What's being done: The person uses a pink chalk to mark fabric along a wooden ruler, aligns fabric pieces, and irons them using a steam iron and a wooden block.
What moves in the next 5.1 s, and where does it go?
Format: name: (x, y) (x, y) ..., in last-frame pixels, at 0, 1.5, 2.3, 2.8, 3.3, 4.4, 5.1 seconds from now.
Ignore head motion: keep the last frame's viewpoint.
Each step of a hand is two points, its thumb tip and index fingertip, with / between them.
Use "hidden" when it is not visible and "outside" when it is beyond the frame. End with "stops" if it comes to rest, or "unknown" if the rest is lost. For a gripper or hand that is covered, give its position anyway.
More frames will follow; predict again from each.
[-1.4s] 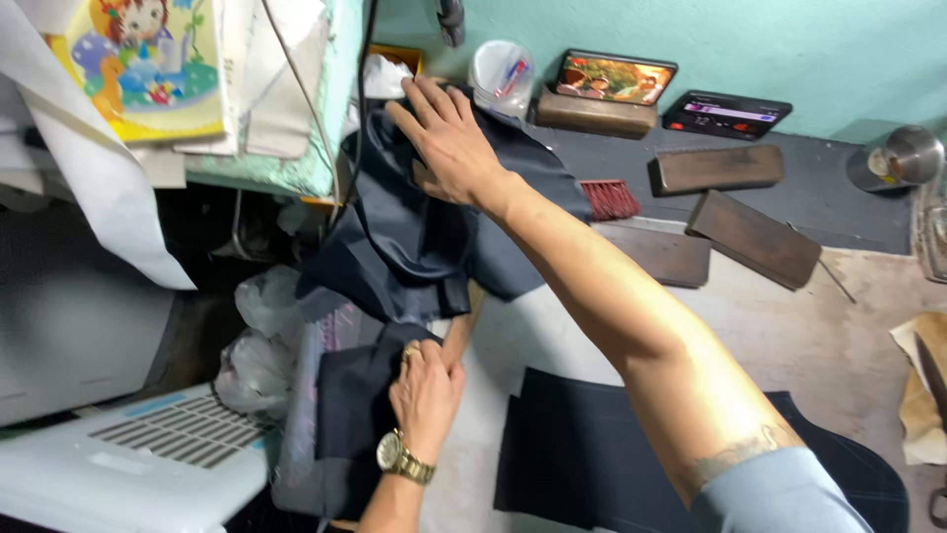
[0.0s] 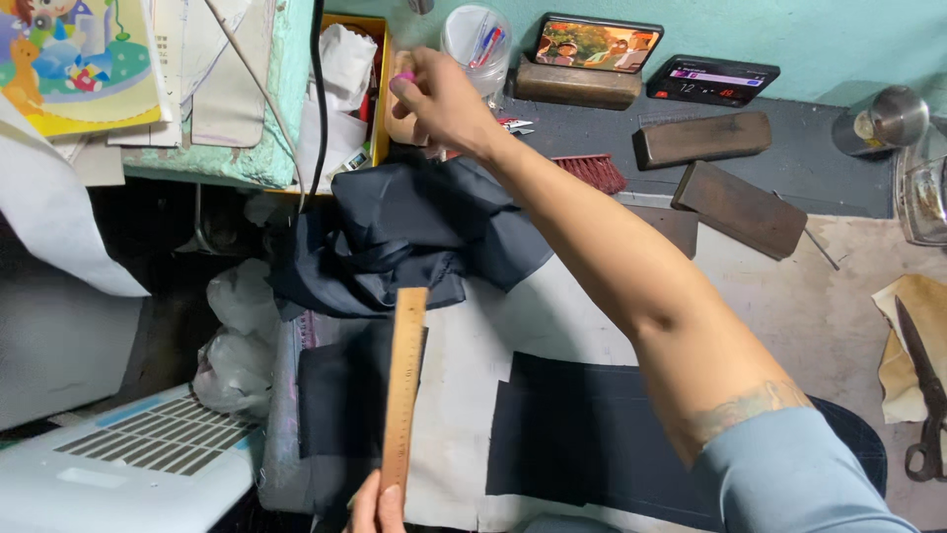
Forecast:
wooden ruler: (402, 397) (659, 429) (664, 393) stops
pink tailor's chalk: (404, 78) (849, 369) (842, 359) (838, 354) (828, 355) (770, 363) (808, 358)
left hand: (390, 486)/(379, 473) (671, 427)/(648, 433) (675, 388)/(654, 400) stops
right hand: (393, 76)/(407, 89) (849, 375)/(835, 366) (846, 365)/(838, 354) (840, 359)/(835, 349) (834, 362)/(828, 352) (777, 363)/(762, 358) (817, 360)/(798, 353)

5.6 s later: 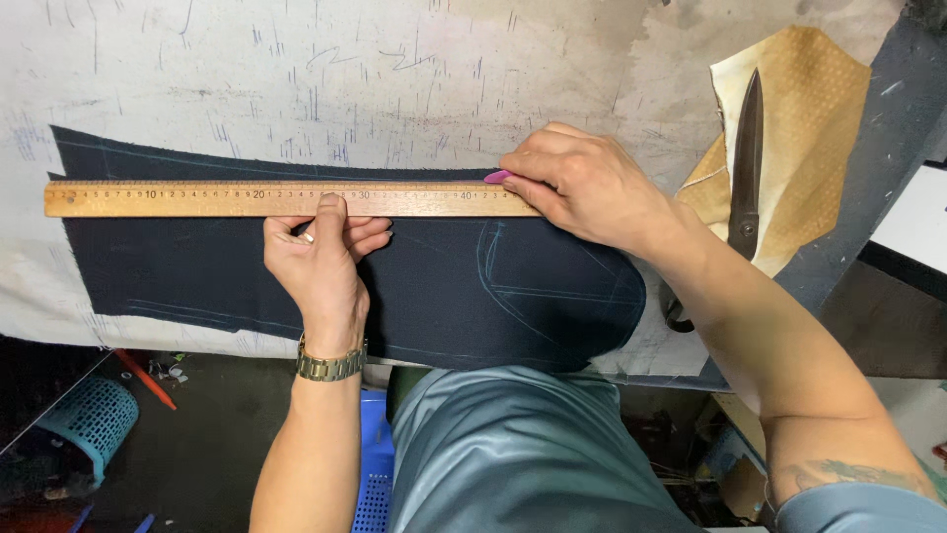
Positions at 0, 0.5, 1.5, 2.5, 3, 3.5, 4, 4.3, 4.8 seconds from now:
wooden ruler: (306, 198) (303, 199) (267, 248) (59, 277) (234, 271) (170, 257) (177, 221) (213, 228) (220, 224)
pink tailor's chalk: (497, 176) (447, 174) (459, 92) (532, 252) (405, 267) (395, 275) (351, 153) (229, 113) (112, 162)
left hand: (333, 194)/(315, 210) (332, 194)/(315, 209) (287, 252)/(276, 259) (84, 298)/(78, 290) (245, 293)/(245, 281) (131, 265)/(132, 261) (138, 226)/(150, 226) (169, 228)/(185, 232) (189, 227)/(192, 226)
right hand: (504, 179)/(492, 166) (454, 181)/(444, 169) (454, 102)/(457, 98) (517, 258)/(524, 253) (386, 278)/(388, 270) (375, 285)/(378, 282) (328, 158)/(331, 155) (202, 129)/(204, 117) (88, 171)/(79, 158)

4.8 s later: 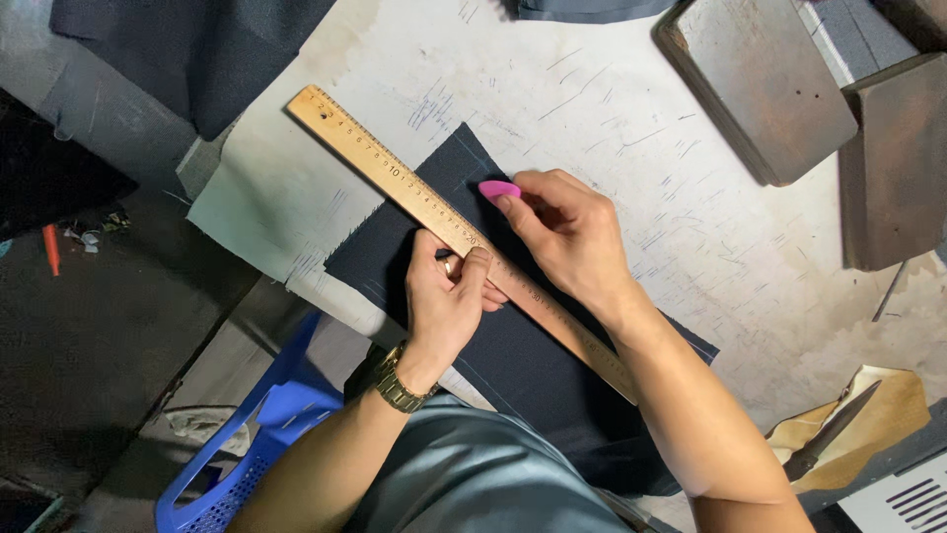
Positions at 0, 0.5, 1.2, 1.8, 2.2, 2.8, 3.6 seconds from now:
wooden ruler: (468, 246) (460, 244) (289, 106) stops
pink tailor's chalk: (499, 190) (418, 168) (781, 405) stops
chalk-marked dark under-sleeve fabric piece: (515, 341) (515, 341) (515, 341) (541, 344) (581, 339) (577, 332) (558, 324)
left hand: (478, 253)/(465, 245) (469, 257)/(463, 245) (301, 107)/(261, 71) (469, 277)/(456, 256) (480, 219)/(473, 171) (450, 223)/(447, 137) (404, 211)/(374, 195)
right hand: (498, 197)/(499, 183) (420, 184)/(420, 167) (781, 436)/(799, 436) (603, 454)/(604, 448) (645, 451)/(660, 431) (663, 437)/(683, 438) (646, 453)/(658, 455)

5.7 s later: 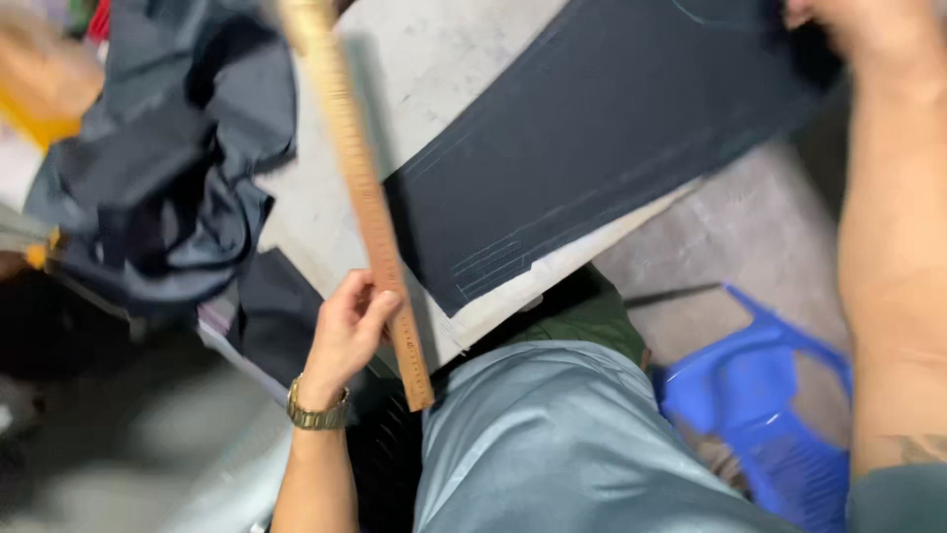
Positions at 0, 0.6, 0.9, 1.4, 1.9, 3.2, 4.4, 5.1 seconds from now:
wooden ruler: (365, 192) (475, 214) (474, 231) (474, 232) (474, 233) (483, 256) (482, 259) (348, 153)
pink tailor's chalk: hidden (511, 281) (477, 300) (485, 295) (472, 267) (479, 314) (459, 301) (407, 338)
left hand: (393, 296)/(390, 288) (421, 281)/(429, 256) (420, 284)/(433, 260) (420, 283)/(434, 261) (422, 282)/(436, 260) (419, 314)/(432, 294) (422, 315)/(434, 295) (334, 248)/(330, 225)

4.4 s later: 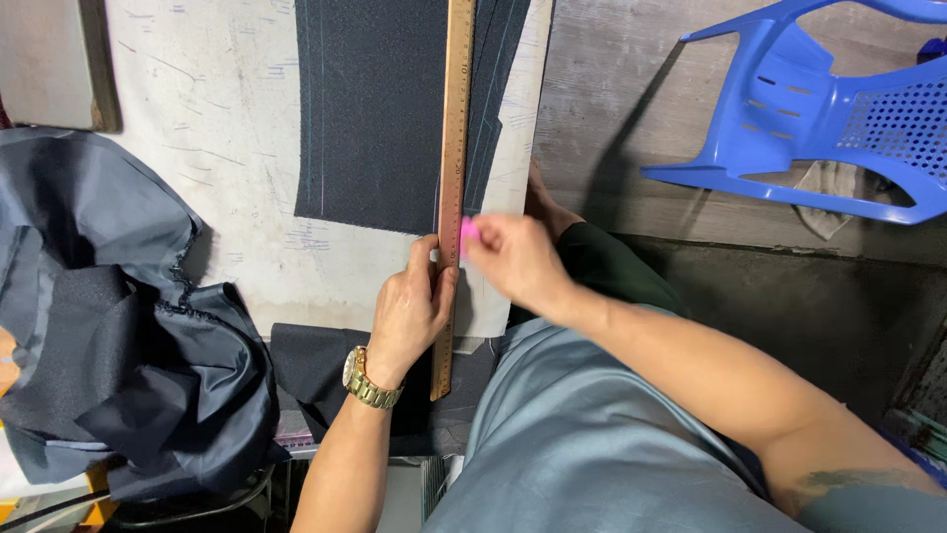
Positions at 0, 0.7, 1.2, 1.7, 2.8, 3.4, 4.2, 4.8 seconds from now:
wooden ruler: (453, 178) (251, 199) (272, 260) (284, 277) stops
pink tailor's chalk: (469, 234) (458, 306) (525, 210) outside outside stops
chalk-marked dark under-sleeve fabric piece: (388, 104) (388, 104) (388, 104) (388, 104) (388, 58) (409, 71) (405, 76) (432, 74)
chalk-marked dark upper-sleeve fabric piece: (496, 89) (496, 89) (496, 89) (496, 89) (494, 26) (322, 52) (305, 33) (339, 37)
left hand: (449, 272)/(442, 245) (319, 287)/(297, 272) (324, 326)/(311, 327) (339, 272)/(339, 272) (381, 299)/(368, 320) (399, 250)/(411, 262) (402, 252)/(412, 253) (400, 227)/(360, 242)
right hand: (468, 245)/(464, 244) (466, 312)/(450, 302) (532, 218)/(527, 213) outside outside outside outside outside

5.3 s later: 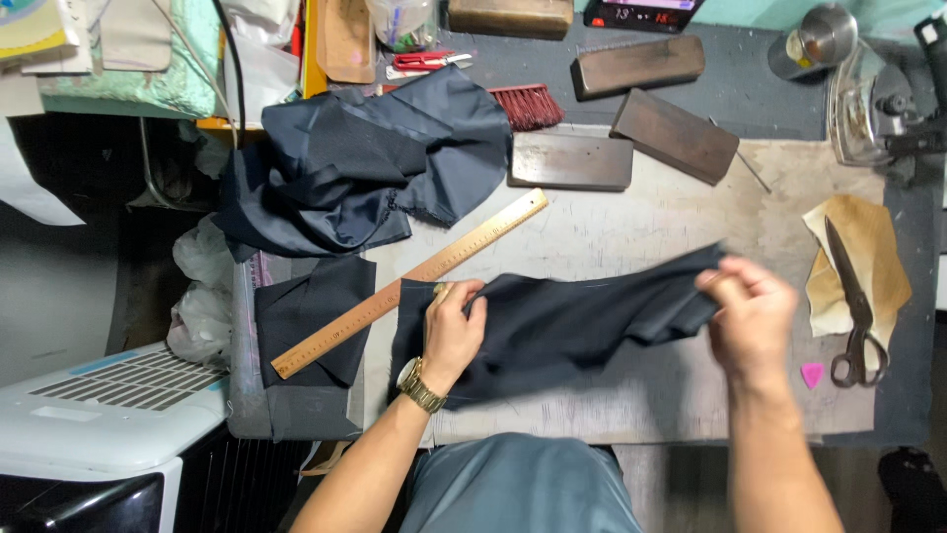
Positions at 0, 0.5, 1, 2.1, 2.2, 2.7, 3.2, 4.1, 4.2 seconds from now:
wooden ruler: (411, 278) (411, 278) (411, 278) (411, 278) (411, 278) (411, 278) (416, 272) (451, 191) (451, 191)
pink tailor's chalk: (811, 375) (811, 375) (811, 375) (811, 375) (811, 375) (811, 375) (811, 375) (811, 375) (838, 392)
chalk-marked dark under-sleeve fabric piece: (570, 326) (567, 222) (565, 106) stops
chalk-marked dark upper-sleeve fabric piece: (577, 303) (583, 212) (590, 108) stops
shiny navy sleeve lining piece: hidden hidden (306, 218) (173, 282) (250, 269) (549, 314) (592, 320) (589, 320) (582, 326)
large tailor's scissors: (855, 308) (855, 308) (855, 308) (855, 308) (855, 308) (855, 308) (855, 308) (886, 302) (889, 303)
left hand: (480, 302)/(483, 286) (327, 195)/(298, 171) (372, 251)/(355, 250) (119, 344)/(133, 340) (291, 323)/(295, 324) (394, 301)/(396, 295) (414, 280)/(402, 268) (476, 313)/(450, 309) (461, 329)/(448, 337)

